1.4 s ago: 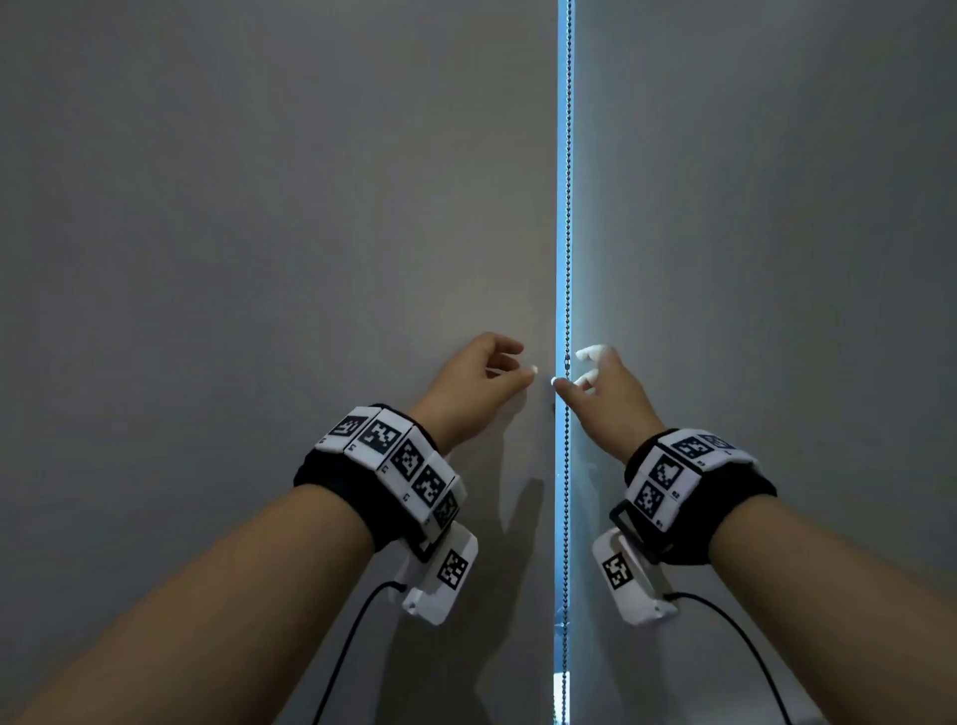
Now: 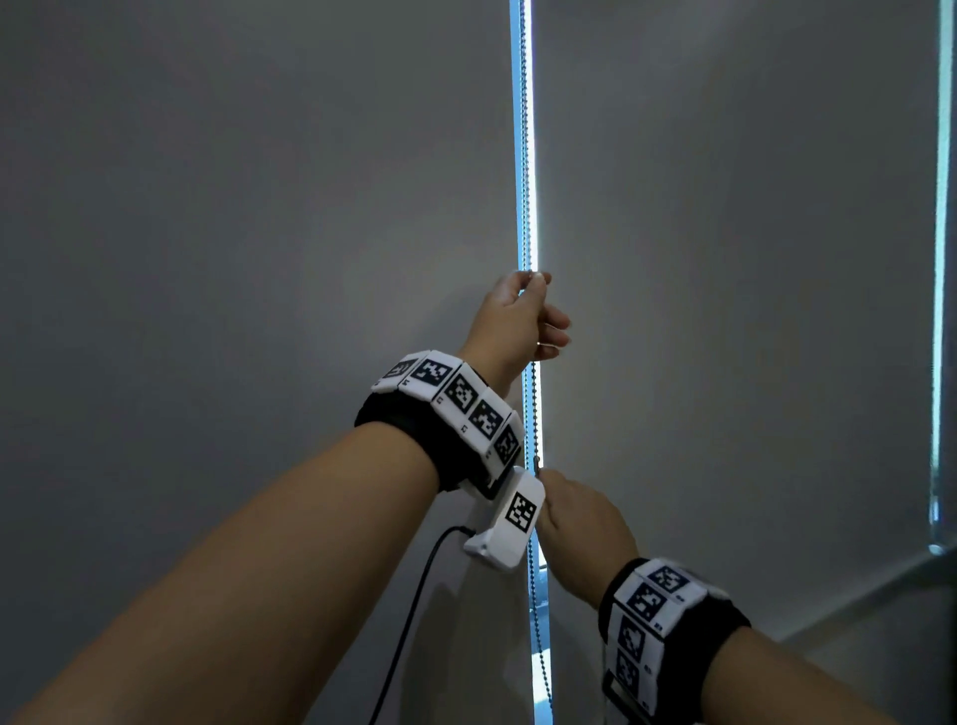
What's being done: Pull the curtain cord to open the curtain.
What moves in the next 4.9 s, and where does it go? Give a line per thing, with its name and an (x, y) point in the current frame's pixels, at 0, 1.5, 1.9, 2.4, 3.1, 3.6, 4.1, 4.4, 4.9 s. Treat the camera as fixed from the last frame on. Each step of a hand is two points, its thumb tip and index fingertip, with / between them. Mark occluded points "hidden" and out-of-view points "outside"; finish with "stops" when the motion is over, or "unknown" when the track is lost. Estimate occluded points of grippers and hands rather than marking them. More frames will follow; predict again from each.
metal bead curtain cord: (532, 374) (550, 334) (550, 353) (536, 327) (534, 296) (530, 358) (524, 296) (530, 365) (529, 329)
gray roller blind: (257, 329) (257, 329) (279, 304) (270, 321) (261, 317) (273, 281) (264, 256) (252, 200) (255, 157)
left hand: (536, 275)/(553, 281) (536, 325)/(574, 364) (551, 229)/(567, 249) (540, 333)/(540, 368) (522, 387)/(569, 441) (531, 246)/(555, 271) (525, 293)/(529, 322) (533, 416)/(541, 436) (487, 341)/(564, 378)
right hand: (527, 480)/(536, 504) (549, 321)/(534, 361) (540, 434)/(546, 473) (554, 465)/(529, 479) (524, 301)/(532, 338) (517, 445)/(515, 483) (542, 342)/(520, 363) (517, 269)/(508, 272) (519, 334)/(505, 370)

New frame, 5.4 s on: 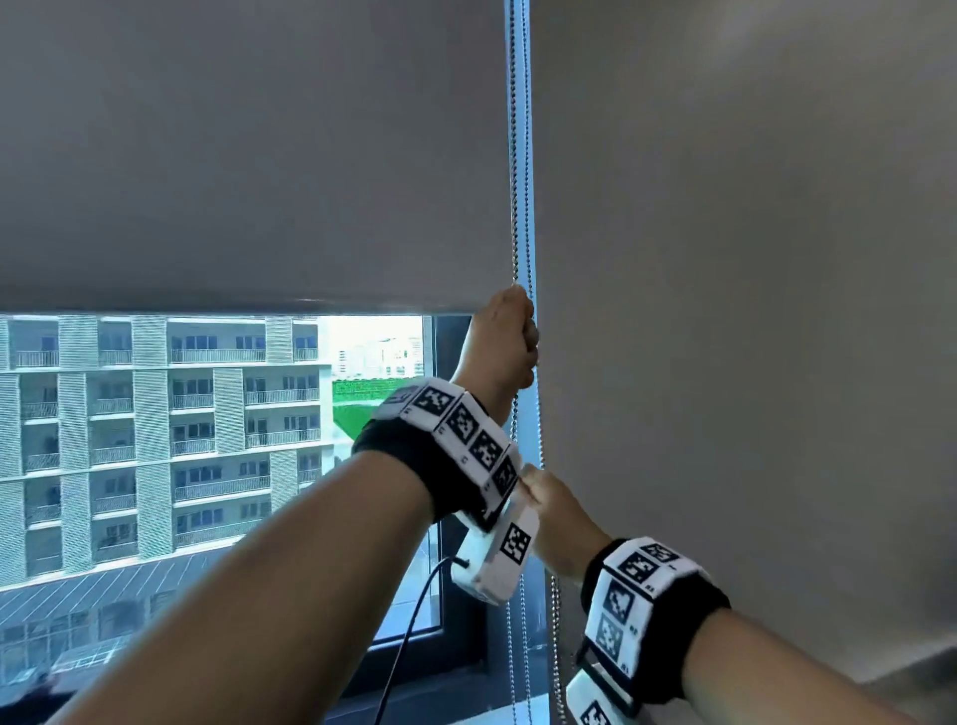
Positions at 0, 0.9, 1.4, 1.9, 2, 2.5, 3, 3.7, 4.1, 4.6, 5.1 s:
metal bead curtain cord: (517, 321) (526, 323) (521, 386) (517, 373) (529, 387) (523, 344) (518, 358) (534, 386) (523, 399) (511, 320) (527, 388)
gray roller blind: (254, 155) (249, 75) (382, 19) hidden hidden hidden hidden hidden hidden hidden hidden
left hand: (518, 312)/(520, 321) (512, 435)/(571, 490) (525, 274)/(541, 287) (522, 381)/(532, 412) (535, 420)/(546, 452) (484, 402)/(560, 444) (518, 279)/(535, 310) (549, 480)/(560, 504) (503, 409)/(567, 451) (510, 310)/(518, 343) (536, 428)/(536, 459)
right hand: (503, 475)/(486, 491) (516, 317)/(516, 363) (510, 479)/(508, 521) (535, 378)/(504, 401) (524, 338)/(509, 354) (513, 344)/(517, 388) (514, 524)/(506, 549) (525, 321)/(507, 359) (515, 426)/(497, 460) (497, 506)/(486, 546) (519, 321)/(499, 331)

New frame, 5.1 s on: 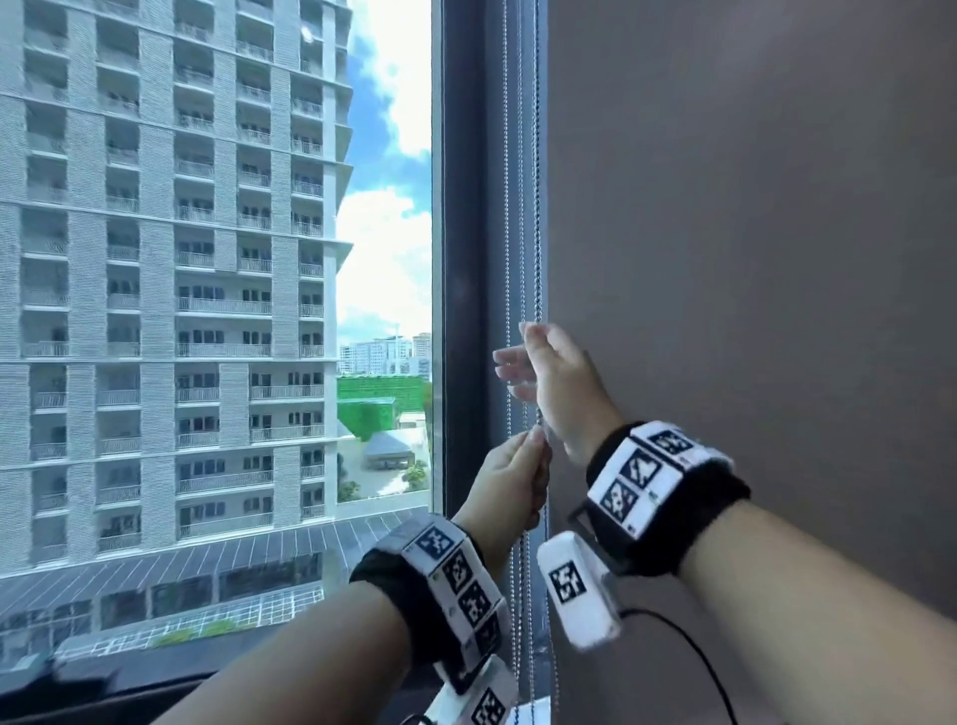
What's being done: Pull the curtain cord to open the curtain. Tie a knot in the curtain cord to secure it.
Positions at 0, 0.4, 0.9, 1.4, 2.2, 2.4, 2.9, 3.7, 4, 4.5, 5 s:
metal bead curtain cord: (538, 389) (546, 366) (519, 343) (523, 387) (539, 342) (558, 332) (591, 331) (584, 362) (561, 382) (514, 414) (511, 435)
left hand: (547, 430)/(546, 461) (511, 431)/(571, 487) (517, 233)/(532, 271) (525, 415)/(519, 458) (532, 404)/(563, 451) (525, 387)/(543, 417) (557, 385)/(547, 386) (589, 366)/(613, 380) (568, 388)/(589, 415) (527, 443)/(545, 466) (513, 453)/(506, 468)
right hand: (532, 322)/(512, 332) (538, 370)/(540, 424) (506, 488)/(502, 517) (535, 339)/(515, 351) (535, 297)/(534, 336) (555, 297)/(554, 338) (589, 314)/(590, 352) (572, 395)/(556, 369) (549, 422)/(531, 399) (526, 462)/(505, 423) (517, 441)/(520, 447)

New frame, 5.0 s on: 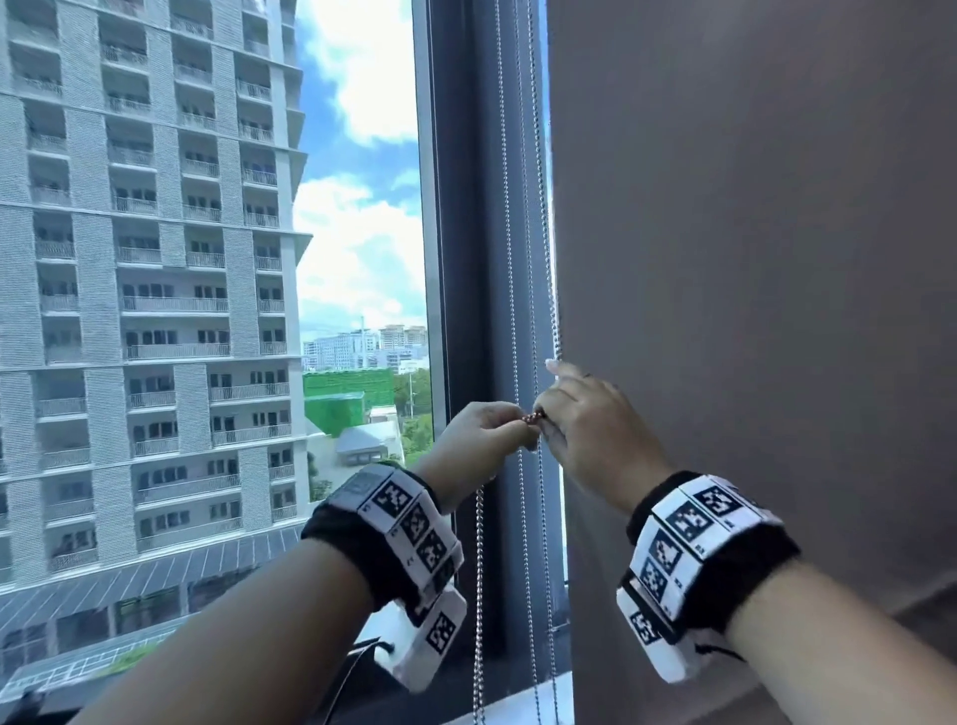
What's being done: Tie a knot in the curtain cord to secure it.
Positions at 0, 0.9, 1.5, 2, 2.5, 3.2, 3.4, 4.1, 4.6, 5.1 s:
metal bead curtain cord: (535, 414) (587, 341) (574, 343) (578, 335) (580, 344) (563, 378) (556, 377) (552, 372) (542, 349) (543, 363)
left hand: (540, 431)/(535, 447) (588, 346)/(597, 361) (578, 346)/(592, 358) (581, 355)/(588, 370) (566, 350)/(574, 367) (556, 364)/(560, 377) (547, 363)/(556, 378) (554, 370)/(545, 380) (532, 342)/(522, 349) (546, 367)/(565, 375)
right hand: (541, 420)/(543, 426) (608, 343)/(613, 338) (603, 355)/(577, 352) (573, 337)/(563, 344) (587, 328)/(611, 365) (568, 430)/(572, 470) (589, 415)/(583, 465) (558, 461)/(553, 492) (564, 469)/(587, 503) (543, 525)/(557, 555)

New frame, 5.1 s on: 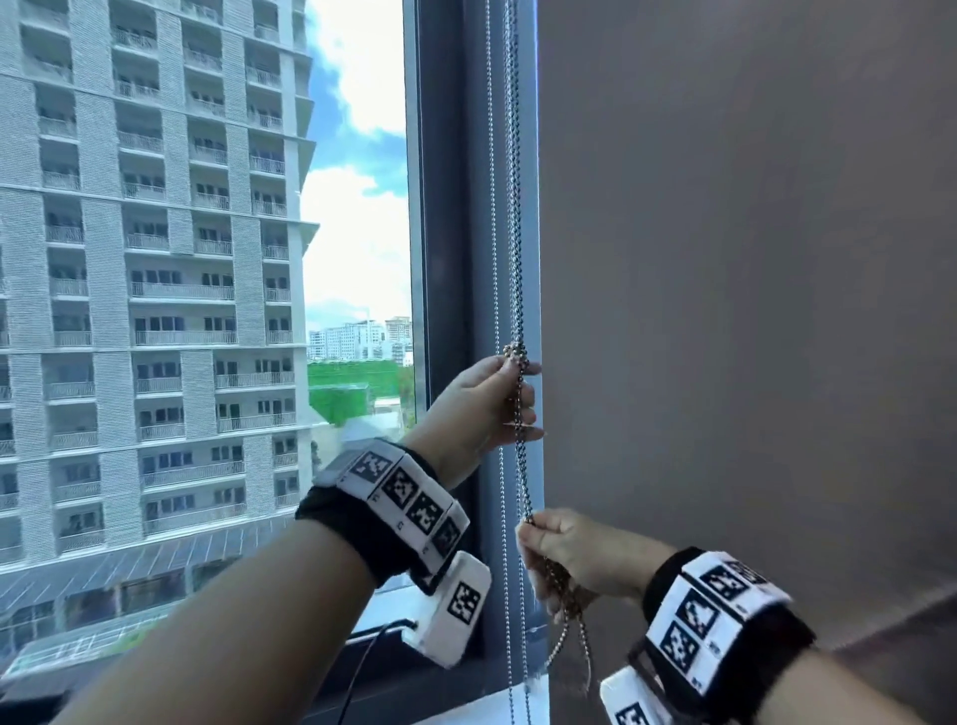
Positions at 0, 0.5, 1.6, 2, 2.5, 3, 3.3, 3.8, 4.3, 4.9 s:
metal bead curtain cord: (517, 359) (531, 354) (557, 301) (555, 310) (551, 308) (554, 309) (548, 309) (514, 311) (513, 321) (549, 341)
left hand: (519, 363)/(539, 372) (529, 369)/(555, 361) (532, 280)/(551, 297) (563, 282)/(568, 306) (551, 271)/(554, 305) (551, 285)/(548, 330) (539, 302)/(553, 324) (506, 328)/(511, 337) (531, 343)/(521, 334) (540, 346)/(514, 308)
right hand: (513, 527)/(525, 559) (567, 402)/(562, 349) (583, 279)/(576, 273) (577, 312)/(597, 294) (592, 302)/(559, 294) (546, 284)/(545, 293) (574, 258)/(603, 307) (571, 337)/(551, 360) (553, 388)/(548, 418) (532, 397)/(526, 427)

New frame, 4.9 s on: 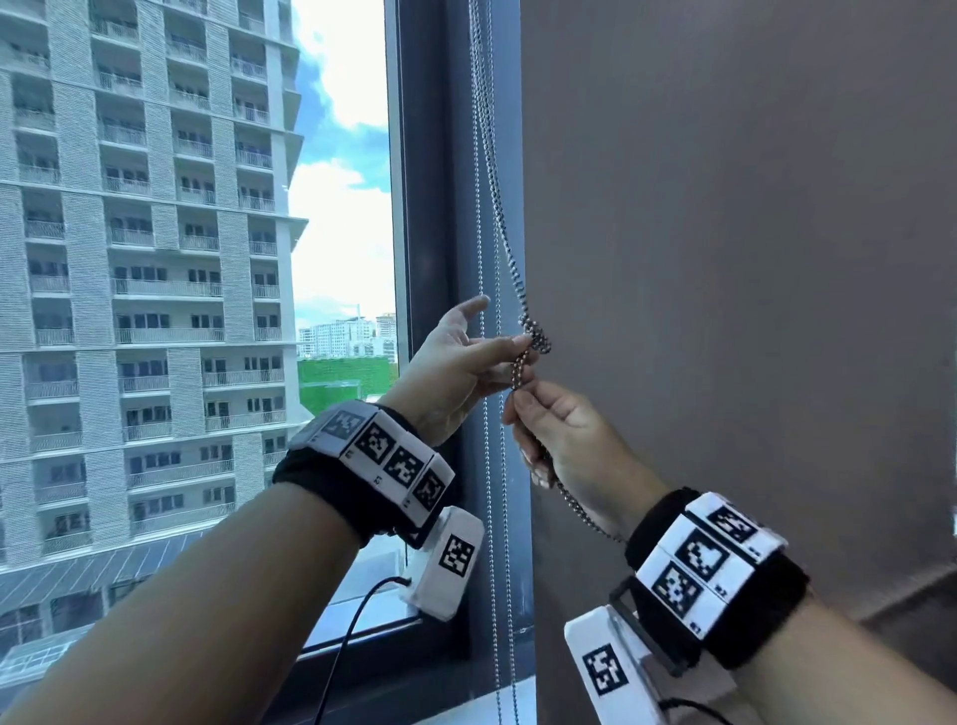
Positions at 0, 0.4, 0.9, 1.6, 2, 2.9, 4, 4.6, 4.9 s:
metal bead curtain cord: (532, 336) (503, 342) (522, 347) (545, 257) (533, 267) (544, 274) (531, 294) (516, 295) (531, 305)
left hand: (524, 342)/(498, 302) (514, 349)/(533, 373) (522, 354)/(523, 381) (548, 270)/(570, 285) (533, 263)/(541, 282) (539, 274)/(545, 302) (522, 297)/(533, 304) (524, 291)/(523, 297) (534, 312)/(547, 334)
right hand: (515, 394)/(509, 426) (514, 414)/(500, 418) (519, 366)/(521, 348) (578, 240)/(569, 251) (570, 273)/(595, 262) (531, 261)/(531, 277) (545, 377)/(538, 410) (536, 376)/(537, 413) (524, 401)/(519, 433)

